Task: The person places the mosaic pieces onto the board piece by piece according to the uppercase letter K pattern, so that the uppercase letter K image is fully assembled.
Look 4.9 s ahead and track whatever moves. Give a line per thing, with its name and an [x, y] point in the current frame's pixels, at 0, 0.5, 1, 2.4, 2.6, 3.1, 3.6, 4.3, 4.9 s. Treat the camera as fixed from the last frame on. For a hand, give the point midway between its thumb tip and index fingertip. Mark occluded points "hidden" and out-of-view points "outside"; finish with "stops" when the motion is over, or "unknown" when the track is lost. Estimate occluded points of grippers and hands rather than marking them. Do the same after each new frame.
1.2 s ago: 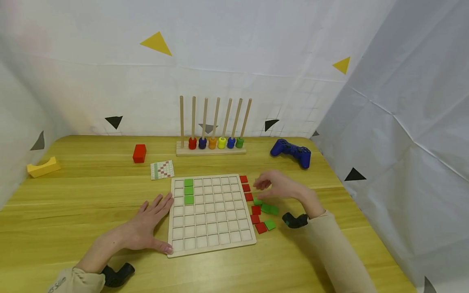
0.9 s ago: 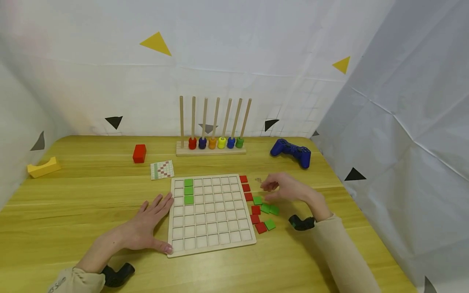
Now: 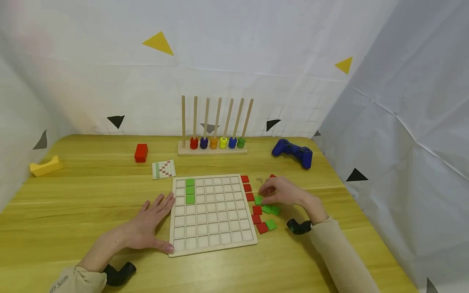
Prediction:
green square mosaic tile: [259, 200] [259, 198] [259, 196] [260, 195] [258, 193] [247, 189] [234, 190] [214, 197] [192, 209]
right hand: [265, 200] [264, 199] [266, 199] [266, 197] [265, 195] [255, 192] [242, 192] [221, 198] [199, 209]

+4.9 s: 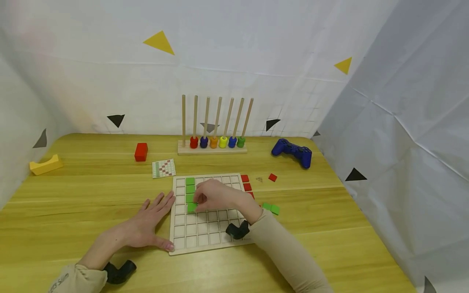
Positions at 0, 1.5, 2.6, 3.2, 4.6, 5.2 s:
right hand: [199, 208] [197, 209] [255, 192] [280, 201] [282, 208] [282, 205]

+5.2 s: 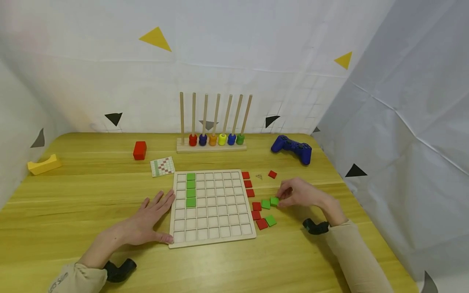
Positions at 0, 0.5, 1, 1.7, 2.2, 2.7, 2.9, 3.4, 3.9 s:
green square mosaic tile: [274, 201] [258, 194] [235, 195] [204, 202] [193, 211] stops
right hand: [282, 203] [265, 197] [243, 198] [214, 204] [201, 211] [198, 213] [198, 213] [199, 213] [205, 209]

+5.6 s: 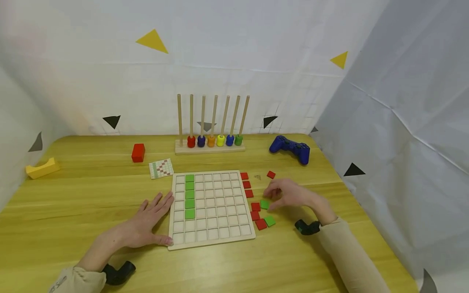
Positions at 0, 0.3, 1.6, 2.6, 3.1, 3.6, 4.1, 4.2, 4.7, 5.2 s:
green square mosaic tile: [265, 204] [265, 204] [264, 200] [234, 200] [215, 206] [195, 214] [190, 223] stops
right hand: [270, 204] [270, 206] [271, 203] [242, 203] [223, 208] [204, 215] [198, 225] stops

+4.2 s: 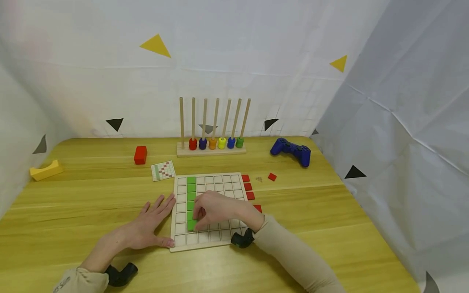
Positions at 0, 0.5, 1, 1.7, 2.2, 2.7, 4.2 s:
right hand: [199, 226] [199, 228] [199, 227] [226, 209] [260, 204] [277, 208] [277, 221]

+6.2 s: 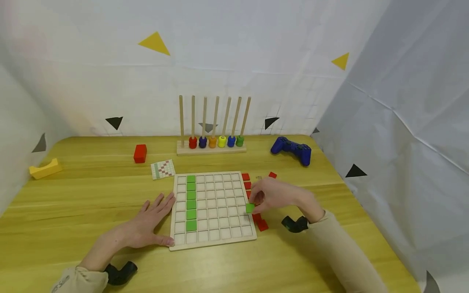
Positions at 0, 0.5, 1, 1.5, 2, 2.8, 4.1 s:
green square mosaic tile: [250, 208] [220, 213] [200, 221] [191, 234] stops
right hand: [256, 210] [227, 215] [208, 223] [198, 235] [197, 239] [197, 237] [267, 175]

